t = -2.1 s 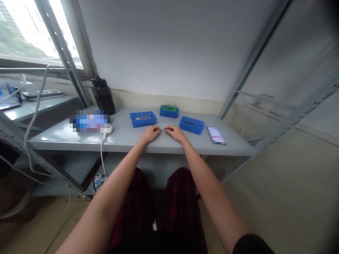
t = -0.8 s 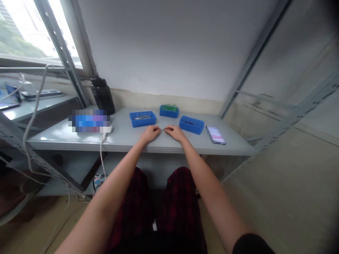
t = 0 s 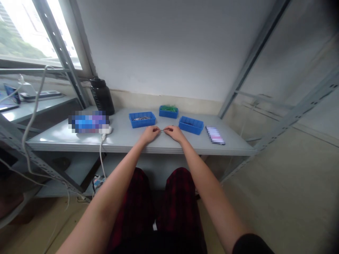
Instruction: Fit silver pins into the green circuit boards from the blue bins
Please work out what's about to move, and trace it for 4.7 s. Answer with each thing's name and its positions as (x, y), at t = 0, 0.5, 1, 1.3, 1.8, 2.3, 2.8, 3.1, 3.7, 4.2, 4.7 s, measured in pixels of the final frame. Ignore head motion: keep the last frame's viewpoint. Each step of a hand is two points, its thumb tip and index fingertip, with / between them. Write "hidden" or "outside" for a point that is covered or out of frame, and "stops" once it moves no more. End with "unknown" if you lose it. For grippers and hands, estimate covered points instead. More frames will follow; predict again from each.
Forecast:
right hand: (164, 131)/(163, 131) (165, 131)/(163, 130) (164, 130)/(163, 129) (165, 132)/(164, 131) (189, 119)/(189, 119) (180, 130)/(178, 130) (170, 128)/(169, 129) (166, 131)/(165, 132) (166, 133)/(165, 133) (163, 131)/(162, 132) (165, 130)/(163, 130)

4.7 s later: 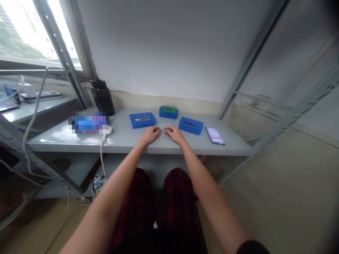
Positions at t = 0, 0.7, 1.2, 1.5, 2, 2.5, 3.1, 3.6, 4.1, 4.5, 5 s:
right hand: (165, 130)/(163, 130) (165, 130)/(163, 131) (165, 130)/(163, 131) (165, 130)/(164, 131) (169, 129)/(167, 130) (172, 127)/(170, 129) (168, 128)/(167, 129) (164, 132)/(163, 130) stops

